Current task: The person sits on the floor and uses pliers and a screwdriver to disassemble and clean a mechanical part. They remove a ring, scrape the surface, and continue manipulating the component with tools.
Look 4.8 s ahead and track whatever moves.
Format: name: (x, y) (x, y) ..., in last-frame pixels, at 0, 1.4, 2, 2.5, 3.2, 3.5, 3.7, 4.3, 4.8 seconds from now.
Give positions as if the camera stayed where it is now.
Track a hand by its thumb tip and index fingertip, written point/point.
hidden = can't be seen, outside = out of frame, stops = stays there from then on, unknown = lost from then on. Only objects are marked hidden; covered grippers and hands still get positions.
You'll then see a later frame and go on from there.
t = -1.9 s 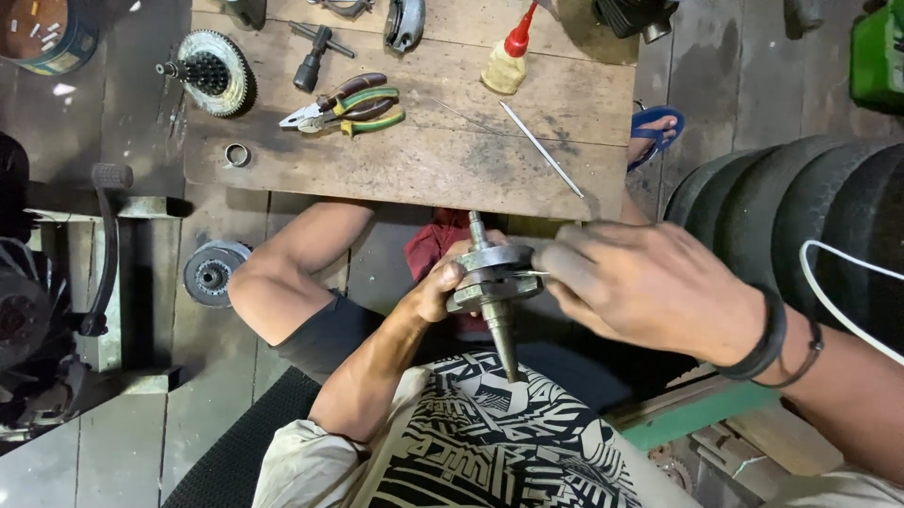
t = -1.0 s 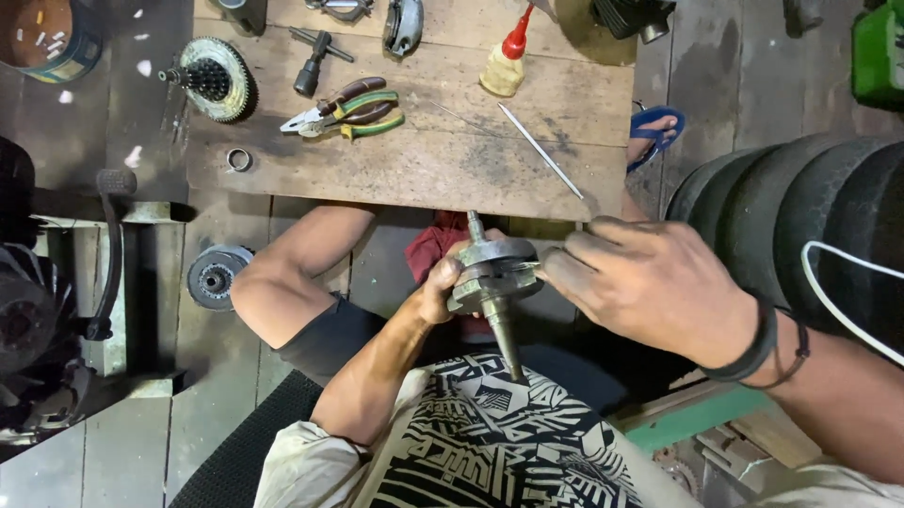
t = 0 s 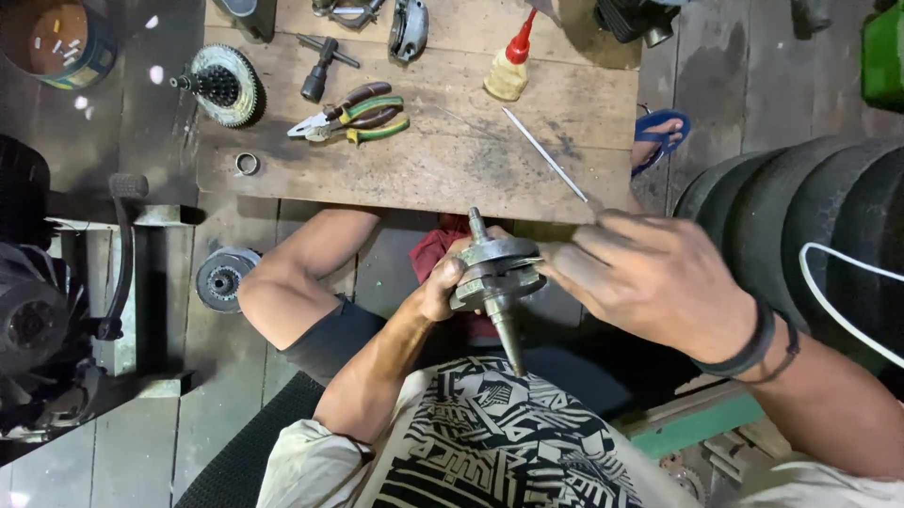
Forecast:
left hand: (455, 263)/(521, 262) (455, 256)/(511, 278) (455, 260)/(522, 265) (453, 256)/(524, 246) (456, 257)/(520, 253) (458, 254)/(514, 260) (454, 251)/(520, 246) (460, 254)/(510, 263) (455, 249)/(510, 262)
right hand: (548, 262)/(570, 262) (558, 259)/(538, 268) (566, 255)/(548, 265) (542, 257)/(553, 255) (555, 242)/(554, 256) (547, 257)/(539, 246) (547, 249)/(542, 253) (539, 244)/(554, 248) (538, 253)/(534, 243)

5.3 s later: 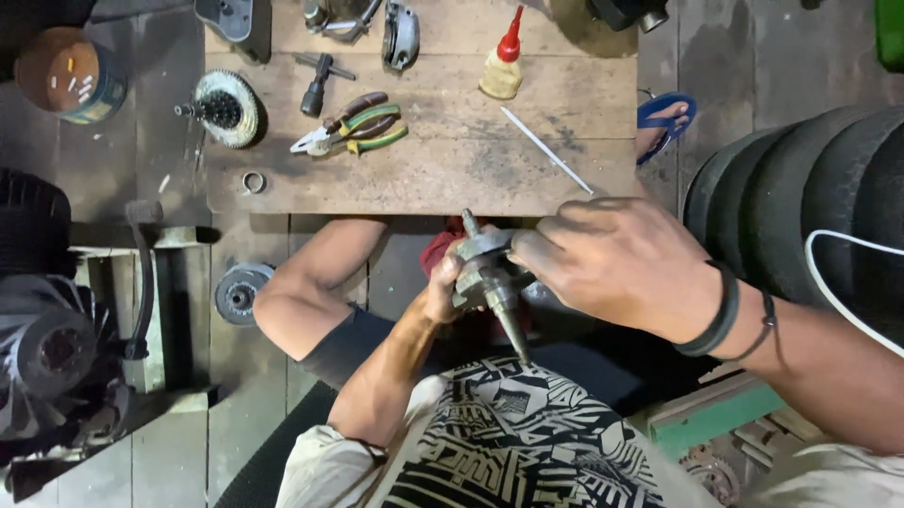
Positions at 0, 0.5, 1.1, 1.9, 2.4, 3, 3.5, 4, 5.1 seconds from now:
thin flat-handled metal brush: hidden hidden (516, 251) (524, 245) (520, 252) (529, 245) (525, 250) (666, 180) (577, 242)
left hand: (454, 256)/(510, 256) (453, 255)/(513, 234) (457, 271)/(512, 241) (453, 275)/(504, 245) (454, 277)/(507, 240) (463, 278)/(512, 234) (469, 280)/(509, 238) (452, 268)/(505, 259) (472, 254)/(509, 247)
right hand: (543, 248)/(529, 244) (540, 247)/(522, 240) (550, 256)/(538, 243) (535, 250)/(556, 239) (524, 242)/(545, 238) (533, 224)/(570, 236) (536, 235)/(563, 239) (621, 185)/(643, 181) (561, 235)/(554, 233)

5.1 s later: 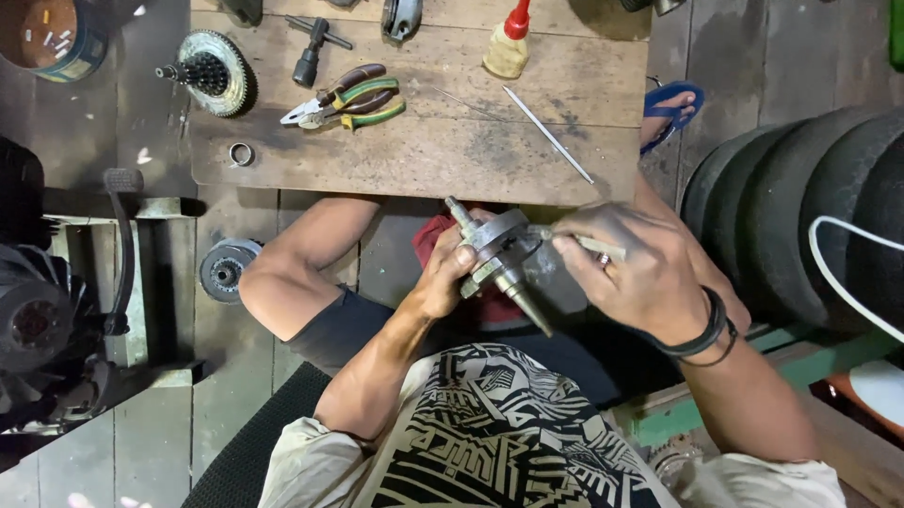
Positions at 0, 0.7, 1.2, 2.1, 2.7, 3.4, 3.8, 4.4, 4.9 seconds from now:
thin flat-handled metal brush: (579, 241) (602, 215) (588, 234) (583, 245) (584, 230) (575, 244) (584, 228) (585, 224) (575, 235)
left hand: (468, 246)/(507, 240) (474, 250)/(505, 234) (458, 228)/(517, 221) (458, 256)/(504, 240) (465, 259)/(511, 239) (471, 265)/(513, 236) (473, 266)/(514, 235) (475, 259)/(512, 241) (476, 264)/(514, 227)
right hand: (564, 233)/(557, 230) (593, 215)/(590, 207) (570, 235)/(574, 227) (563, 242)/(564, 235) (563, 225)/(563, 227) (552, 237)/(553, 236) (562, 226)/(567, 219) (560, 219)/(560, 216) (551, 235)/(557, 241)

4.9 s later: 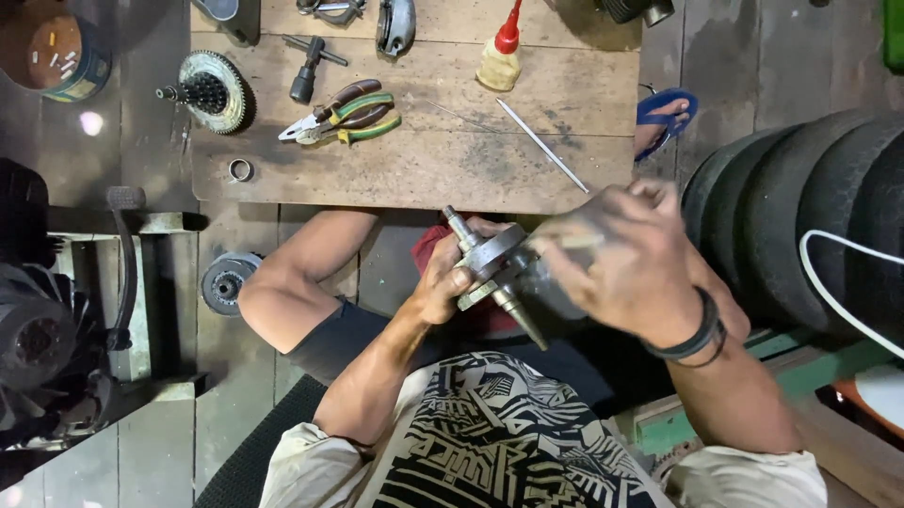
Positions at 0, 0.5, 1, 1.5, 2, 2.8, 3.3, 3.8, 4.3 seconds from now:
thin flat-handled metal brush: (565, 243) (557, 243) (689, 198) (572, 234) (581, 259) (574, 245) (579, 247) (574, 265) (571, 275)
left hand: (468, 273)/(507, 235) (463, 272)/(508, 226) (456, 256)/(503, 240) (465, 256)/(504, 247) (471, 250)/(506, 250) (477, 243)/(499, 248) (476, 254)/(503, 255) (474, 257)/(500, 251) (480, 266)/(507, 239)
right hand: (541, 243)/(548, 248) (531, 244)/(535, 245) (671, 201)/(680, 188) (560, 232)/(563, 224) (564, 247)/(560, 248) (557, 233)/(559, 235) (557, 235)/(553, 239) (555, 250)/(558, 257) (543, 259)/(552, 273)

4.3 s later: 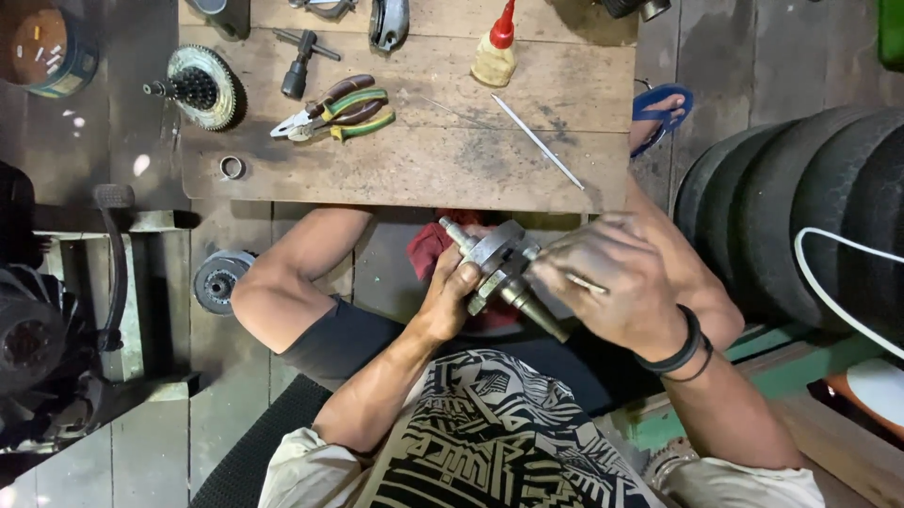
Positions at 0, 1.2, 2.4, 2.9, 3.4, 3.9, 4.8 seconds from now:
metal crankshaft: (500, 265) (501, 264) (468, 279) (457, 277) (470, 274) (469, 263) (472, 271)
thin flat-handled metal brush: (568, 275) (573, 275) (589, 271) (531, 269) (521, 244) (533, 246) (536, 244)
left hand: (476, 265)/(503, 238) (483, 267)/(502, 229) (435, 284)/(488, 249) (420, 254)/(482, 244) (423, 243)/(486, 260) (419, 236)/(497, 242) (427, 243)/(495, 243)
right hand: (539, 259)/(548, 273) (549, 260)/(566, 277) (574, 285)/(576, 269) (510, 281)/(523, 267) (489, 247)/(520, 243) (502, 243)/(525, 249) (500, 243)/(508, 261)

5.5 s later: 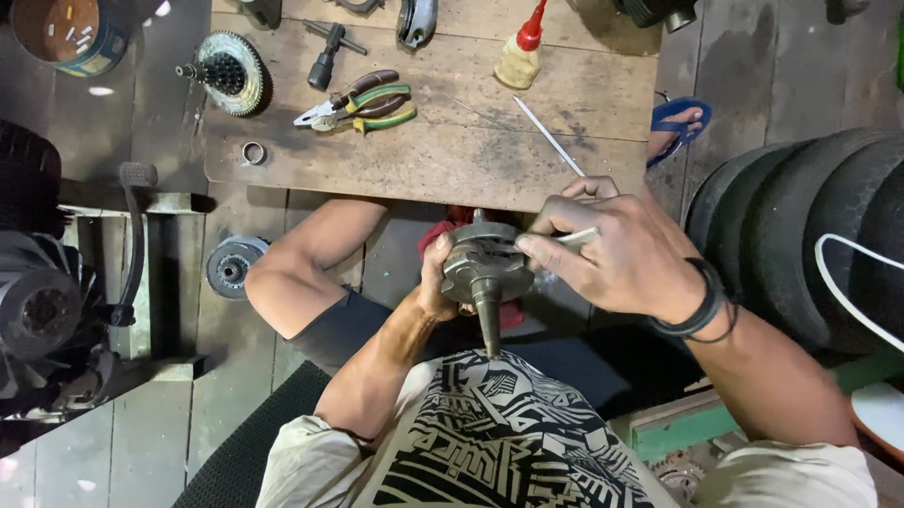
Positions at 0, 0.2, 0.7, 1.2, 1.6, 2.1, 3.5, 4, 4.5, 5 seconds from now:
thin flat-handled metal brush: (558, 240) (564, 244) (559, 248) (566, 244) (552, 261) (558, 256) (562, 261) (566, 241) (552, 252) (536, 260)
left hand: (442, 234)/(511, 263) (439, 230)/(487, 274) (436, 229)/(495, 265) (454, 247)/(518, 244) (448, 254)/(508, 243) (445, 258)/(501, 239) (462, 265)/(511, 234) (463, 265)/(509, 241) (469, 262)/(510, 243) (471, 262)/(512, 243)
right hand: (526, 241)/(545, 250) (528, 243)/(549, 252) (527, 250)/(554, 255) (525, 251)/(540, 262) (524, 276)/(529, 264) (527, 265)/(539, 257) (534, 267)/(549, 264) (576, 255)/(571, 240) (571, 243)/(551, 262) (559, 242)/(550, 251)

